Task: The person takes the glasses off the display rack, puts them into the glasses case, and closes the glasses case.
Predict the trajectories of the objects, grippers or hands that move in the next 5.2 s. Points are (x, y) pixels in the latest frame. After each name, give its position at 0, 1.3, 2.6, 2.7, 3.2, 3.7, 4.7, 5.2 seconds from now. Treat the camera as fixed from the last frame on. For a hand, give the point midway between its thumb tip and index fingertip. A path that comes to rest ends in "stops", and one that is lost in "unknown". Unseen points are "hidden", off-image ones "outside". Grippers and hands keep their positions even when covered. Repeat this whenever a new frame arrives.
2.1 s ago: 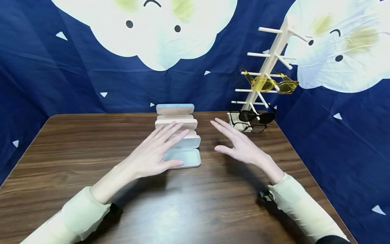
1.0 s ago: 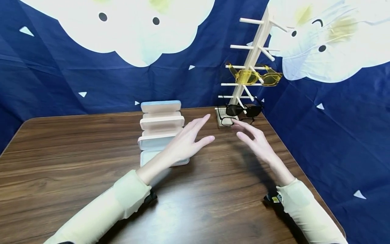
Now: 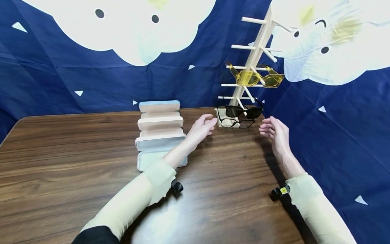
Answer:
black-framed clear eyeglasses: (237, 122) (236, 124) (236, 141) (235, 143) (223, 147) (203, 149) (160, 153) (155, 155)
left hand: (210, 117) (214, 120) (214, 138) (213, 140) (202, 147) (179, 147) (133, 150) (126, 153)
right hand: (262, 119) (248, 122) (248, 137) (247, 138) (235, 141) (217, 141) (187, 142) (182, 143)

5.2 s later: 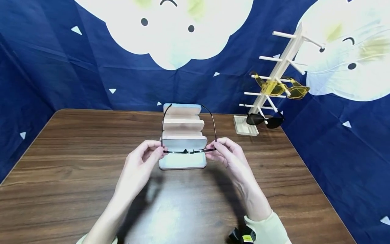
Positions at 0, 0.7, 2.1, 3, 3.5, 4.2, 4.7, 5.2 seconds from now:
left hand: (158, 148) (158, 144) (162, 143) (165, 145) (167, 147) stops
right hand: (208, 144) (209, 142) (208, 139) (209, 137) stops

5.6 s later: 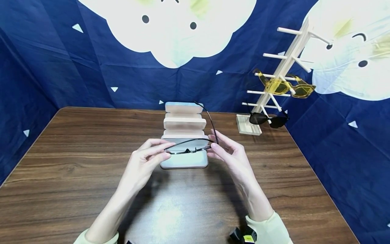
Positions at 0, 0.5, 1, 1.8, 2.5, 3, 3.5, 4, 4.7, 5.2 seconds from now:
left hand: (166, 149) (164, 149) (162, 148) (160, 147) (159, 146) (159, 146) (161, 148) (161, 149) (158, 154) (159, 155)
right hand: (208, 138) (206, 139) (204, 141) (203, 142) (201, 146) (201, 147) (200, 148) (202, 150) (199, 154) (198, 155)

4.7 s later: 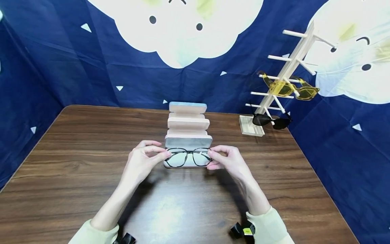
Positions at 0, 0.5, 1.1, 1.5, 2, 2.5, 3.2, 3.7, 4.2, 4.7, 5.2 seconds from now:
left hand: (163, 153) (164, 154) (164, 153) (164, 152) (165, 152) (165, 153) (164, 152) (161, 144) (161, 138) (164, 138) (165, 140)
right hand: (203, 153) (202, 154) (201, 154) (202, 154) (202, 155) (201, 154) (203, 152) (207, 146) (208, 140) (204, 139) (202, 141)

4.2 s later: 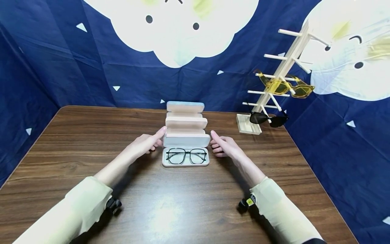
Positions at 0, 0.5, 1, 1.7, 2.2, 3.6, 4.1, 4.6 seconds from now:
left hand: (159, 137) (162, 137) (163, 140) (163, 143) (164, 145) (164, 152) stops
right hand: (206, 139) (202, 138) (200, 141) (199, 143) (199, 144) (198, 152) (198, 154) (197, 157)

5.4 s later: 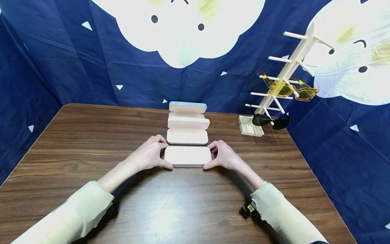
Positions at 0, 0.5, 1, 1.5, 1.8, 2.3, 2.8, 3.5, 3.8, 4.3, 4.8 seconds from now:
pale pink glasses case with gray lining: (188, 157) (188, 158) (191, 159) (204, 152) stops
left hand: (165, 158) (165, 158) (166, 154) (175, 143) (186, 139) (203, 136) (219, 134) (238, 127) (241, 120) (249, 115) (251, 113)
right hand: (200, 160) (200, 160) (203, 154) (220, 146) (236, 143) (258, 141) (273, 135) (288, 125) (288, 122) (286, 120) (285, 118)

